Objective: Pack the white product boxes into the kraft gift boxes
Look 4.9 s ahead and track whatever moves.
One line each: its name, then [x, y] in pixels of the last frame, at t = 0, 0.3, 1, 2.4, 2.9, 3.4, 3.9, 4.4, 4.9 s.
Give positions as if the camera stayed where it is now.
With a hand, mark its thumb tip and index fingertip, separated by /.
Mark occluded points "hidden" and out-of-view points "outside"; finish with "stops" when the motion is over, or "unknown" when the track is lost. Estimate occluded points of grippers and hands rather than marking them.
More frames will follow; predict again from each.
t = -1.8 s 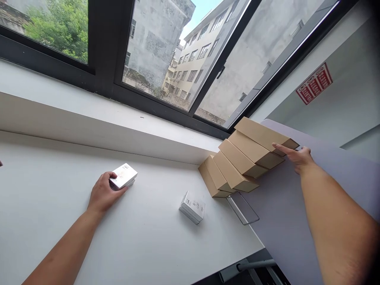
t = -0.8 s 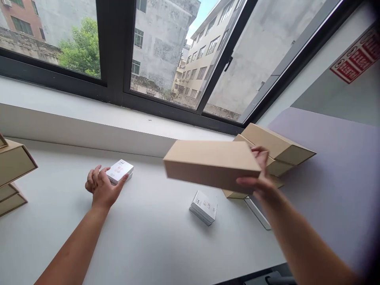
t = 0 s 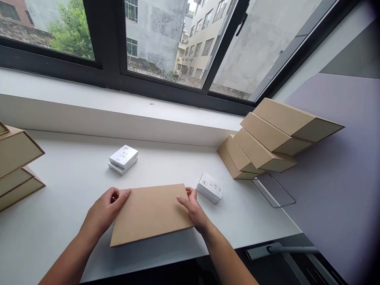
kraft gift box with hinged lid: [152, 212] [153, 213] [153, 212] [178, 189] [172, 164] stops
stack of white product boxes: [123, 159] [123, 159] [123, 159] [123, 159] [123, 159] [123, 159] [128, 159] [178, 166] [168, 173]
left hand: [129, 190]/[122, 201] [127, 194]/[122, 200] [129, 235]/[120, 209] [118, 197]/[118, 190] [121, 201]/[120, 194] [126, 191]/[112, 176] [136, 165]/[127, 153] [176, 176]/[187, 155] [180, 178]/[167, 175]
right hand: [179, 194]/[184, 190] [174, 197]/[179, 190] [180, 197]/[185, 201] [207, 148]/[209, 144] [194, 143]/[199, 139] [213, 196]/[223, 178] [211, 192]/[214, 180] [211, 191]/[215, 175] [211, 191]/[214, 173]

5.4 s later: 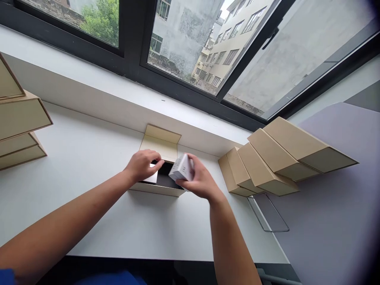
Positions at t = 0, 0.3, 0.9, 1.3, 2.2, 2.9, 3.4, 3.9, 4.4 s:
kraft gift box with hinged lid: [159, 170] [159, 170] [159, 170] [159, 170] [160, 180] [161, 168] stops
stack of white product boxes: [151, 174] [141, 175] [141, 175] [141, 175] [141, 175] hidden hidden hidden hidden
stack of white product boxes: [182, 169] [165, 171] [163, 180] [162, 183] [171, 186] hidden hidden hidden hidden
left hand: [162, 161]/[159, 163] [121, 153]/[121, 154] [128, 158]/[129, 160] [131, 160]/[130, 163] [132, 160]/[133, 162] [127, 156]/[132, 161] [127, 156]/[133, 164] [127, 157]/[134, 161] [137, 174]/[138, 165]
right hand: [180, 180]/[185, 156] [168, 180]/[165, 163] [164, 194]/[162, 172] [156, 173]/[159, 179] [176, 142]/[179, 142] [189, 179]/[190, 182] [177, 188]/[178, 188] [164, 203]/[184, 171] [168, 193]/[186, 168]

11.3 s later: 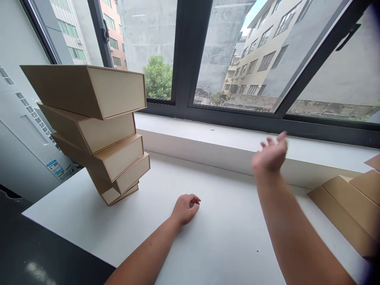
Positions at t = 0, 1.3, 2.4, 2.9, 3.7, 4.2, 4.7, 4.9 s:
left hand: [197, 205]/[201, 203] [200, 206]/[202, 206] [200, 207]/[202, 207] [201, 206]/[202, 206] [208, 200]/[196, 189] [236, 200]/[221, 186] stops

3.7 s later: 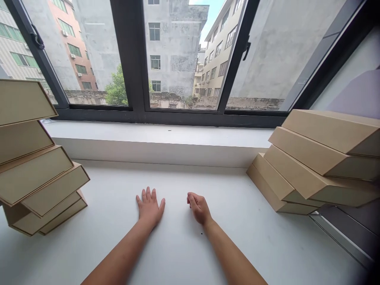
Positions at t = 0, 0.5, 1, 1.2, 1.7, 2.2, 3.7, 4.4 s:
left hand: [162, 200]/[153, 191] [186, 193]/[177, 183] stops
right hand: [189, 194]/[190, 207] [192, 188]/[187, 197] [189, 191]/[185, 192] [188, 192]/[186, 192] [188, 193]/[186, 192] [189, 194]/[186, 193] [187, 193]/[186, 194] [187, 195]/[185, 197]

